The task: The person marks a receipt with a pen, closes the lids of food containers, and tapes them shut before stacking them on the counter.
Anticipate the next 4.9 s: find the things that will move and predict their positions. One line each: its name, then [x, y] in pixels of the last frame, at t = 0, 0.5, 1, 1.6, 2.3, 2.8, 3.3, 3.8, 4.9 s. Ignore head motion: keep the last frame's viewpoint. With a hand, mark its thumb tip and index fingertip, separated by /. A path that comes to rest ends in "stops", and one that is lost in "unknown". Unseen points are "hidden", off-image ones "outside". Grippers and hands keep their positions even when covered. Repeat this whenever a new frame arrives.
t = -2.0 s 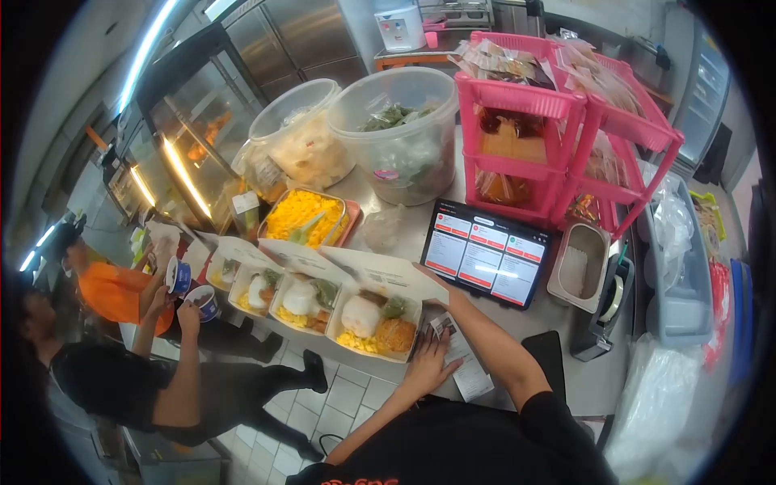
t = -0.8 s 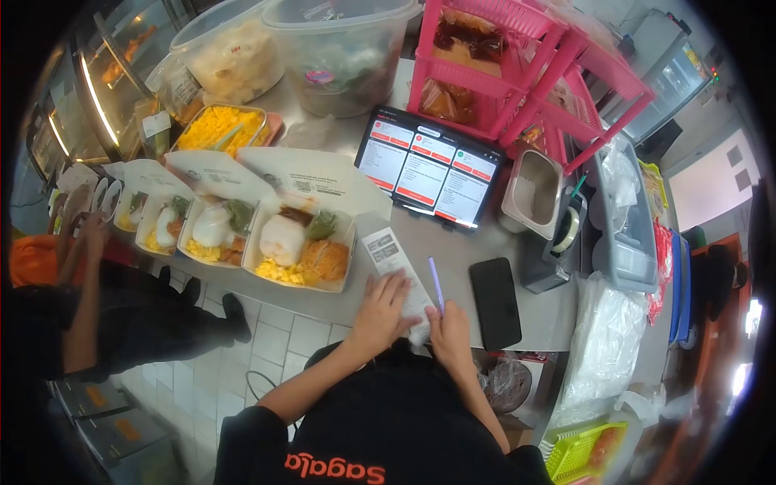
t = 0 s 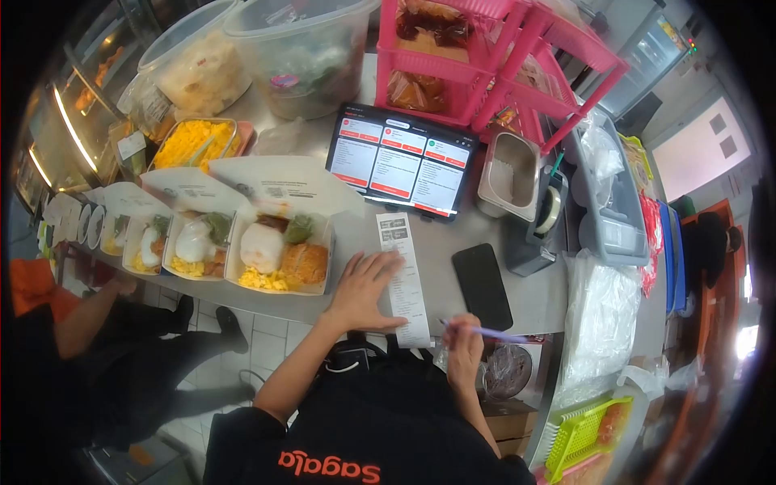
white paper receipt: [404, 279] [403, 280] [402, 280] [402, 278] [401, 276] [397, 255] [398, 261] [399, 268] [388, 250]
purple pen: [485, 332] [445, 279] [449, 283] [440, 314] [469, 326] [409, 313] [433, 275] [442, 286] [388, 266]
right hand: [460, 324]/[455, 321] [409, 267]/[420, 277] [405, 276]/[416, 285] [407, 297]/[418, 305] [433, 298]/[440, 307] [427, 313]/[412, 287] [403, 256]/[409, 271] [409, 274]/[418, 289] [385, 283]/[409, 268]

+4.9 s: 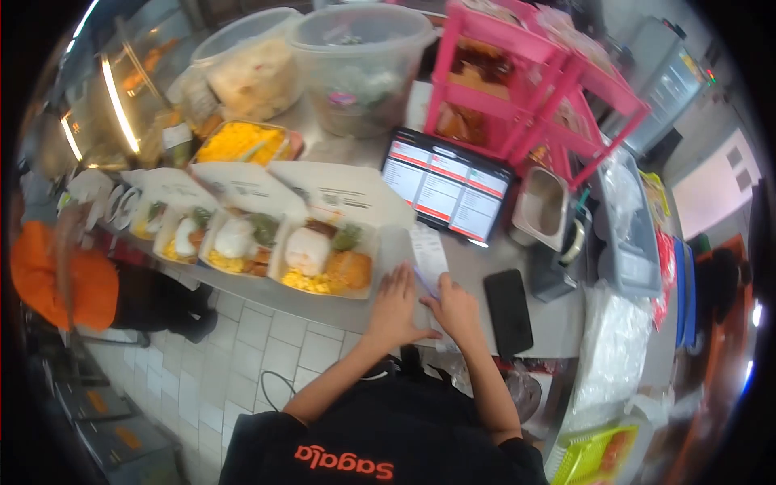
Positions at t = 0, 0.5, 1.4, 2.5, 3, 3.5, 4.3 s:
white paper receipt: [430, 267] [456, 266] [455, 274] stops
purple pen: [426, 283] hidden hidden hidden [468, 261] stops
orange Mang Katsu food box: [326, 252] [331, 253] [433, 279] [410, 284] [405, 289] [406, 297] [409, 306]
left hand: [438, 331]/[412, 270] [297, 272]/[279, 264] [381, 225]/[376, 216] [384, 216]/[384, 201] [354, 294]/[366, 272] [370, 287]/[371, 263] [382, 328]/[373, 276]
right hand: [422, 298]/[445, 286] [446, 269]/[457, 247] [503, 241]/[518, 230] [486, 241]/[492, 221] [476, 307]/[473, 279] [470, 306]/[468, 280] [452, 341]/[460, 303]

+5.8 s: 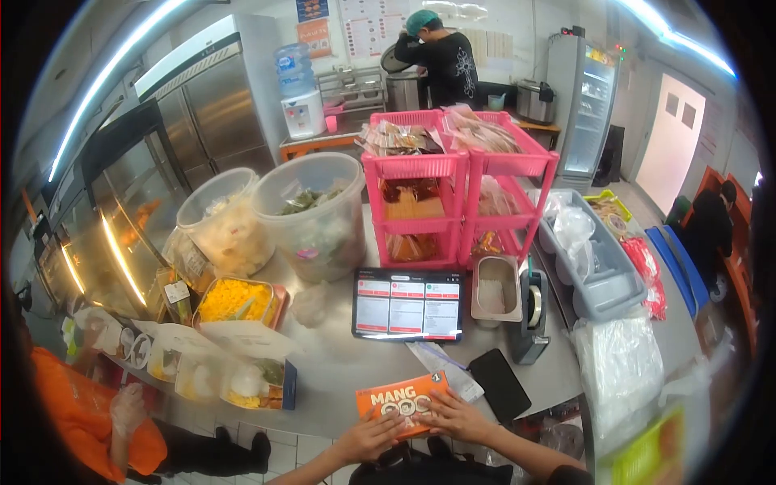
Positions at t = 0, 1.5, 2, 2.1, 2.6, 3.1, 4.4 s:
orange Mang Katsu food box: [405, 406] hidden [411, 389] [419, 386] [417, 388] [410, 390] [408, 388]

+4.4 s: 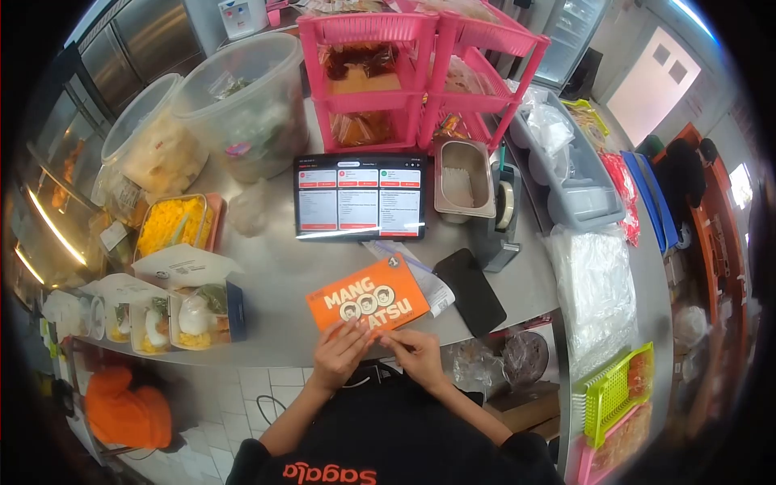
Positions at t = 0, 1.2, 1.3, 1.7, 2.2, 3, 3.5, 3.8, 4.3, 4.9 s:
orange Mang Katsu food box: [204, 309] [196, 321] [196, 314] [248, 301] [253, 294] [246, 313] [249, 310] [246, 314] [253, 308] [241, 314]
left hand: [369, 341]/[368, 331] [179, 338]/[171, 340] [186, 339]/[174, 342] [213, 317]/[177, 319] [192, 274]/[199, 269] [227, 338]/[204, 313] [221, 330]/[209, 316] [230, 335]/[215, 319] [237, 325]/[223, 316] [259, 354]/[238, 306]
right hand: [384, 341]/[380, 331] [223, 306]/[244, 283] [233, 304]/[250, 284] [297, 257]/[307, 260] [244, 229]/[243, 228] [276, 280]/[267, 252] [282, 268]/[271, 252] [272, 282]/[270, 250] [277, 268]/[276, 263] [281, 327]/[242, 299]

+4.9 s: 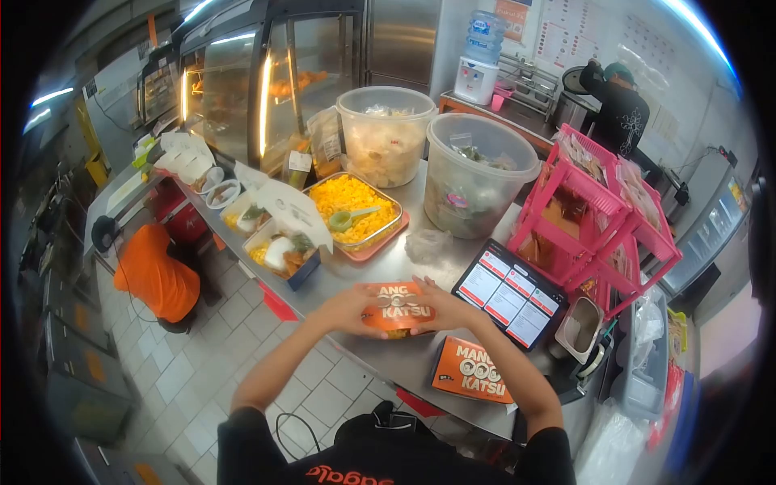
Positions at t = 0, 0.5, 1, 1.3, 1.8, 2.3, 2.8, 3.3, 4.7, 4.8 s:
orange Mang Katsu food box: [396, 308] [399, 309] [399, 308] [407, 310] [405, 309] [397, 309] [399, 308] [407, 311] [519, 355] [520, 369]
left hand: [382, 343]/[392, 301] [379, 338]/[388, 298] [386, 334]/[392, 287] [385, 335]/[396, 286] [382, 327]/[397, 288] [382, 328]/[395, 299] [383, 345]/[392, 334] [389, 338]/[395, 318] [481, 386]/[506, 342] [481, 388]/[513, 347]
right hand: [413, 338]/[399, 299] [410, 337]/[398, 296] [408, 342]/[400, 297] [421, 343]/[411, 299] [418, 340]/[407, 297] [420, 338]/[410, 308] [417, 338]/[410, 316] [584, 379]/[586, 387] [579, 397]/[577, 399] [579, 398]/[577, 399]

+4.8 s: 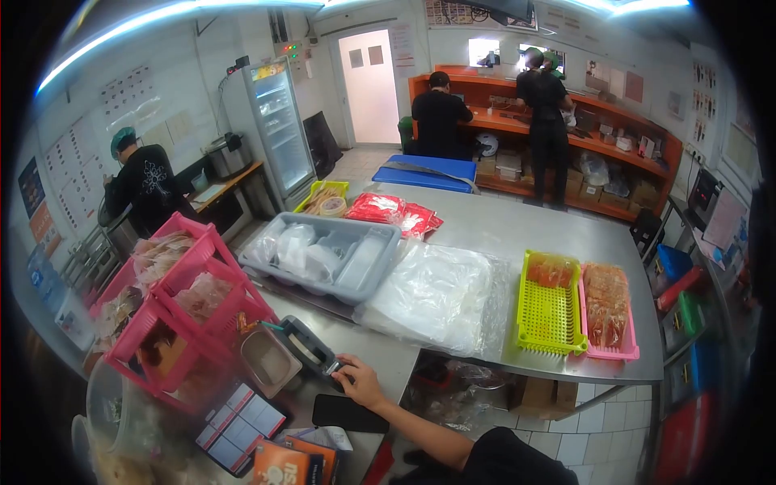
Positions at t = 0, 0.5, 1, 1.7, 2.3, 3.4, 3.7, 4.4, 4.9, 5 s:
orange Mang Katsu food box: [285, 466] [288, 469] [288, 471] [286, 471] outside stops
right hand: [335, 375]/[339, 374] [313, 458]/[303, 456] outside [323, 481]/[304, 483] outside outside outside outside outside outside

